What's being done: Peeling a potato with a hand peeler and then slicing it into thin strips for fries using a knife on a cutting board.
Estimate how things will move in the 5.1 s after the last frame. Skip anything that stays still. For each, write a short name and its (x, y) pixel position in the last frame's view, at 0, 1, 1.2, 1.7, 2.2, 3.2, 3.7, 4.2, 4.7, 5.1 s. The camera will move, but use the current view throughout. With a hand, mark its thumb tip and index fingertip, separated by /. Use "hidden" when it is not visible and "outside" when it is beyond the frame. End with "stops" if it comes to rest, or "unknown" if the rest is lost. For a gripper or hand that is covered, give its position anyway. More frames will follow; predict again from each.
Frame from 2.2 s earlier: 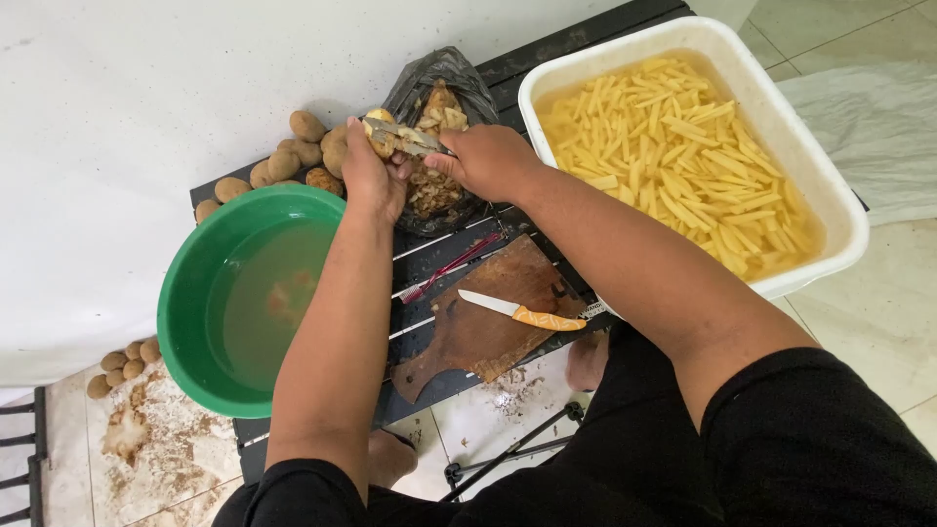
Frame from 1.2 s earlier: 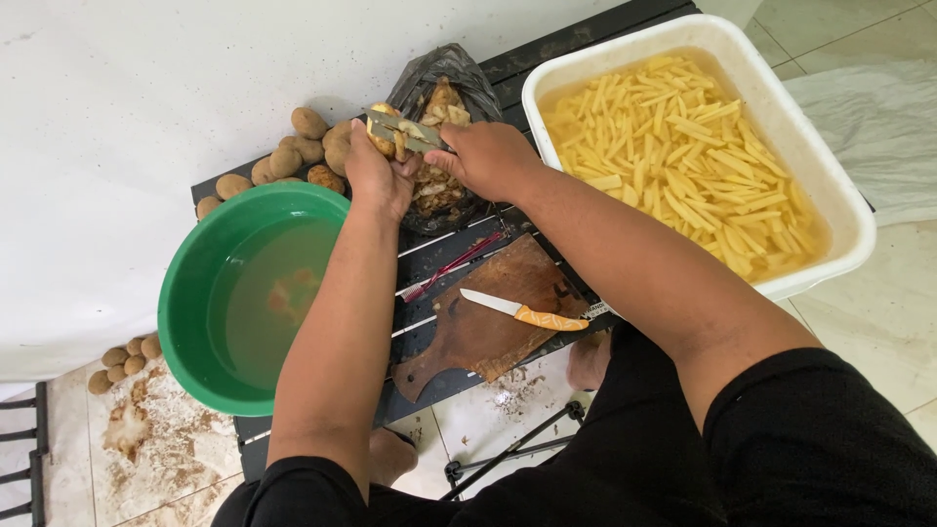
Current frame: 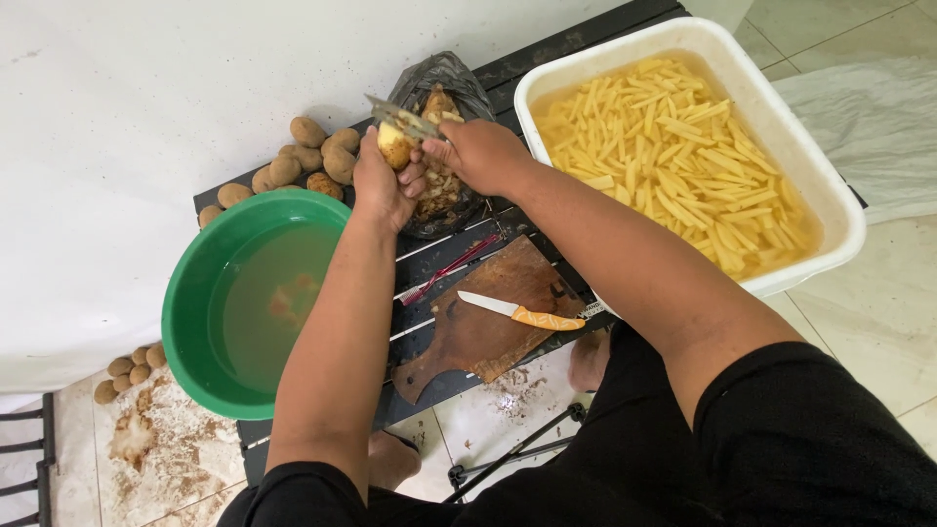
metal hand peeler: (408, 120) (406, 102) (405, 103) (396, 134) (397, 163) (394, 154) (404, 123) (404, 121) (405, 131) (414, 113)
left hand: (374, 133)/(413, 143) (382, 129)/(425, 138) (382, 128)/(421, 139) (363, 123)/(416, 129) (350, 128)/(410, 123) (350, 129)/(405, 128) (363, 127)/(419, 144) (368, 125)/(415, 147) (365, 125)/(411, 144) (375, 125)/(414, 135)
right hand: (422, 140)/(445, 149) (435, 125)/(440, 143) (436, 123)/(439, 145) (424, 149)/(430, 153) (425, 166)/(412, 136) (423, 163)/(424, 146) (430, 139)/(447, 145) (428, 139)/(445, 142) (430, 142)/(449, 152) (437, 128)/(452, 146)

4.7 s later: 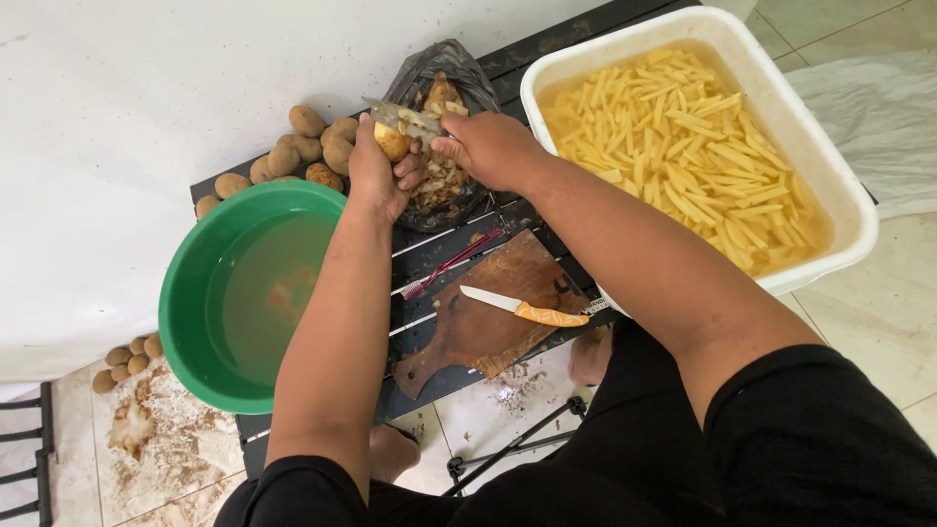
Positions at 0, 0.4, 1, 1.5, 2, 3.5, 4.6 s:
partly peeled yellow potato: (391, 139) (403, 132) (409, 134) (417, 136) (405, 135) (420, 135) (403, 124)
metal hand peeler: (407, 120) (417, 101) (421, 102) (420, 104) (416, 111) (423, 105) (430, 101)
left hand: (366, 114)/(413, 133) (377, 114)/(416, 124) (383, 120)/(395, 117) (387, 123)/(402, 113) (367, 119)/(388, 123) (392, 123)/(407, 122) (418, 135)/(396, 107)
right hand: (433, 131)/(452, 142) (440, 117)/(455, 136) (442, 117)/(456, 136) (441, 119)/(462, 140) (438, 126)/(454, 126) (438, 122)/(458, 146) (446, 113)/(464, 146)

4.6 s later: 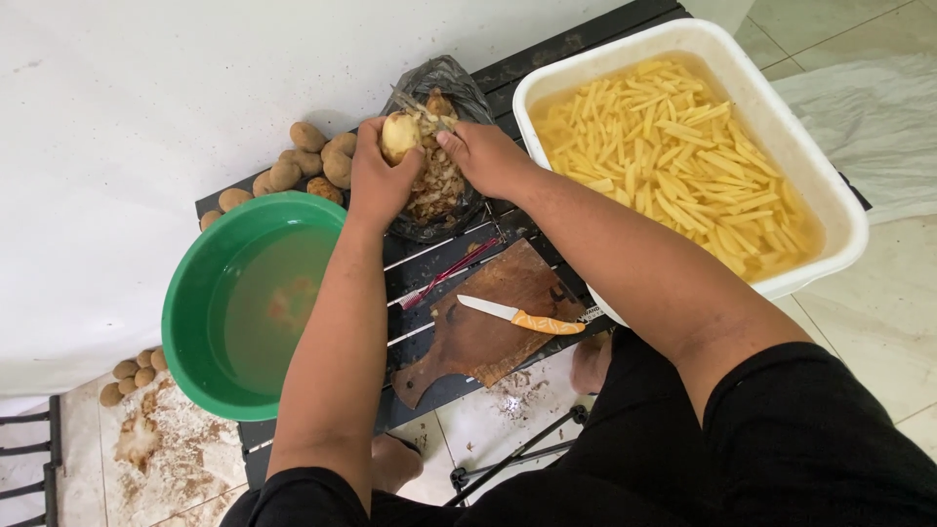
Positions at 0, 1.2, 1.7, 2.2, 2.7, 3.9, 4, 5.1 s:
partly peeled yellow potato: (400, 138) (403, 146) (417, 145) (401, 147) (406, 142) (408, 140) (409, 139) (397, 143)
metal hand peeler: (426, 116) (413, 130) (426, 117) (409, 126) (425, 120) (419, 124) (416, 118) (420, 125)
left hand: (414, 148)/(393, 122) (424, 153)/(392, 131) (433, 158)/(408, 128) (417, 151)/(395, 141) (417, 153)/(399, 130) (419, 147)/(394, 120) (423, 149)/(396, 121) (412, 151)/(386, 123)
right hand: (441, 126)/(460, 158) (432, 146)/(452, 170) (440, 129)/(458, 161) (430, 144)/(453, 145) (440, 139)/(457, 154) (435, 138)/(451, 164) (433, 133)/(452, 166) (439, 142)/(458, 163)

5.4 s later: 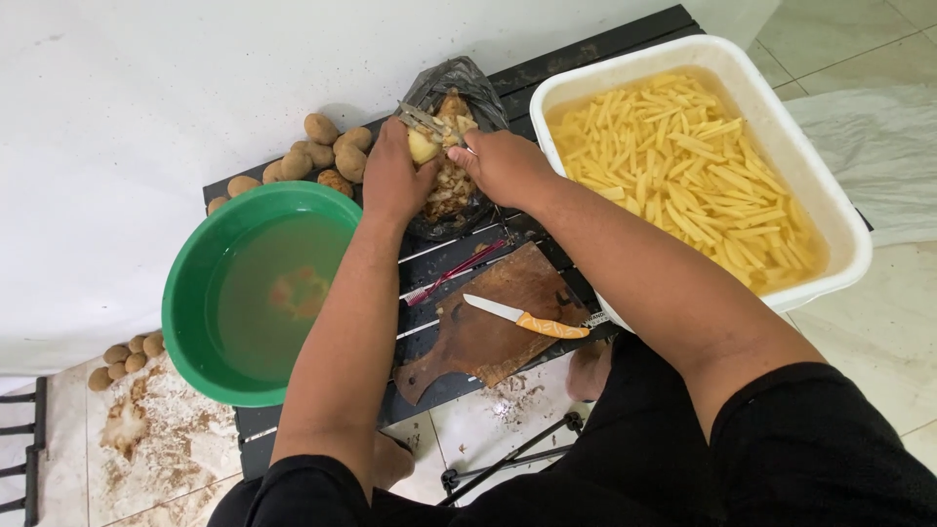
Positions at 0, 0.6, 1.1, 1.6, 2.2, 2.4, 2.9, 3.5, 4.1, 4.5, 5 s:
partly peeled yellow potato: (422, 145) (430, 147) (438, 148) (426, 147) (405, 139) (399, 142) (426, 146) (368, 129) (380, 130) stops
metal hand peeler: (433, 126) (440, 127) (448, 126) (439, 125) (441, 115) (422, 130) (442, 109) (423, 136) (425, 127) stops
left hand: (434, 157)/(400, 120) (443, 159)/(417, 128) (454, 165)/(423, 139) (446, 160)/(417, 138) (427, 144)/(404, 119) (418, 143)/(401, 126) (440, 152)/(420, 131) (383, 134)/(362, 117) (396, 139)/(375, 119) (394, 134)/(373, 120) (393, 130)/(373, 119)
right hand: (451, 144)/(475, 160) (459, 141)/(474, 169) (463, 139)/(476, 155) (452, 142)/(467, 144) (459, 131)/(476, 159) (444, 150)/(466, 159) (459, 129)/(475, 141) (448, 162)/(478, 160) (444, 155)/(473, 157) stops

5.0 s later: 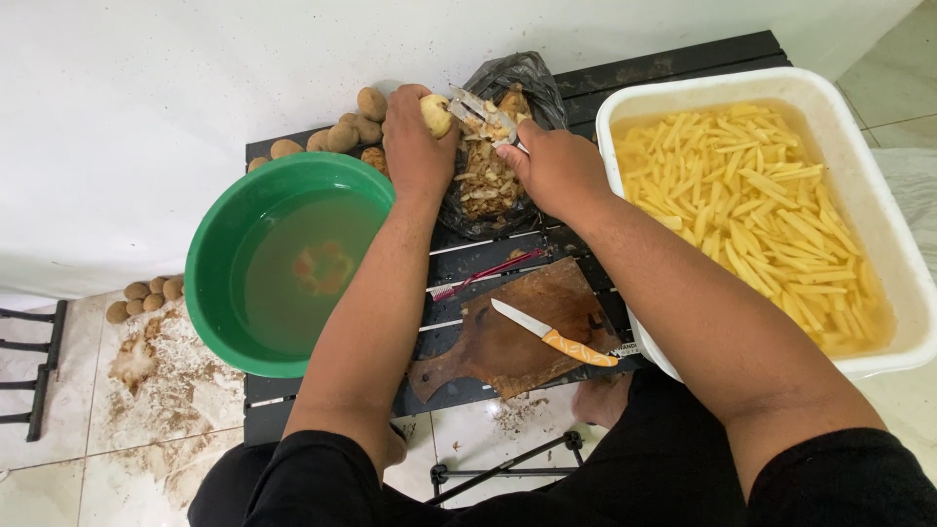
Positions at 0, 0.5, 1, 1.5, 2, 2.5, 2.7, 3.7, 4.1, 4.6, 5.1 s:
partly peeled yellow potato: (435, 114) (439, 114) (450, 122) (462, 130) (459, 124) (456, 121) (459, 122) (452, 119) (454, 119) (459, 126) (463, 138)
metal hand peeler: (486, 117) (491, 111) (474, 128) (476, 113) (493, 104) (467, 128) (468, 125) (465, 137) (465, 134) stops
left hand: (449, 118)/(431, 103) (457, 116)/(434, 102) (454, 142)/(446, 111) (472, 135)/(437, 101) (480, 125)/(456, 105) (460, 147)/(454, 115) (462, 149)/(457, 113) (471, 123)/(452, 117) (471, 128)/(451, 113) (458, 151)/(454, 116) (475, 148)/(437, 110)
right hand: (500, 148)/(529, 152) (504, 140)/(533, 144) (492, 156)/(524, 163) (492, 141)/(509, 131) (512, 136)/(516, 138) (485, 158)/(511, 170) (485, 154)/(513, 173) (485, 163)/(512, 176) (483, 161)/(508, 175) (483, 155)/(509, 176) (490, 144)/(500, 176)

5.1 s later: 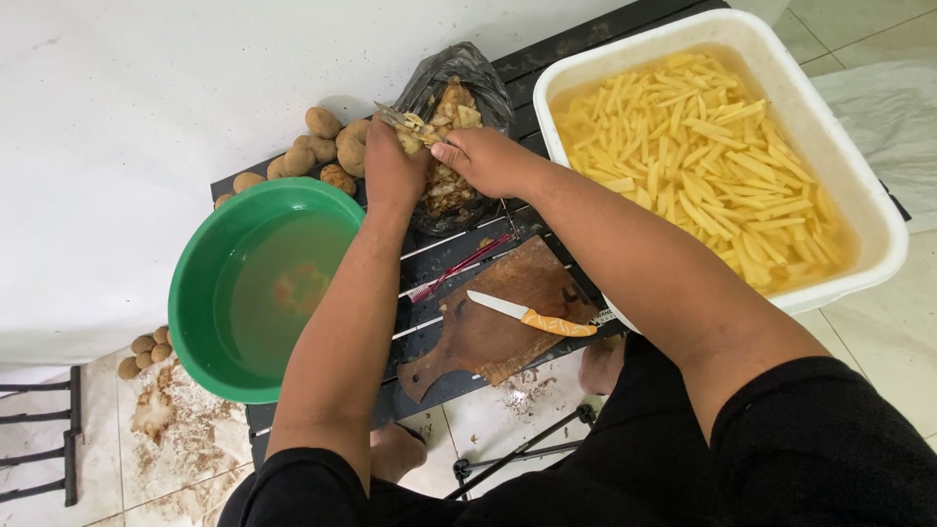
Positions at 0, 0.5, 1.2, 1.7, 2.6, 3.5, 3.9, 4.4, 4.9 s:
partly peeled yellow potato: (411, 138) (415, 140) (397, 130) (380, 133) (396, 126) (405, 125) (391, 131) (411, 128) (391, 132)
metal hand peeler: (413, 127) (416, 124) (423, 107) (423, 101) (427, 89) (418, 100) (409, 113) (424, 105) (414, 120)
left hand: (425, 145)/(381, 115) (436, 141)/(405, 131) (425, 135)/(395, 117) (357, 109)/(392, 124) (388, 108)/(387, 109) (380, 109)/(399, 101) (372, 98)/(405, 125) (387, 112)/(392, 104) (373, 113)/(379, 114)
right hand: (434, 139)/(453, 167) (434, 135)/(458, 170) (451, 119)/(452, 157) (452, 118)/(455, 143) (449, 117)/(454, 113) (440, 117)/(450, 142) (435, 134)/(451, 142) (445, 118)/(459, 148) (437, 138)/(457, 150)

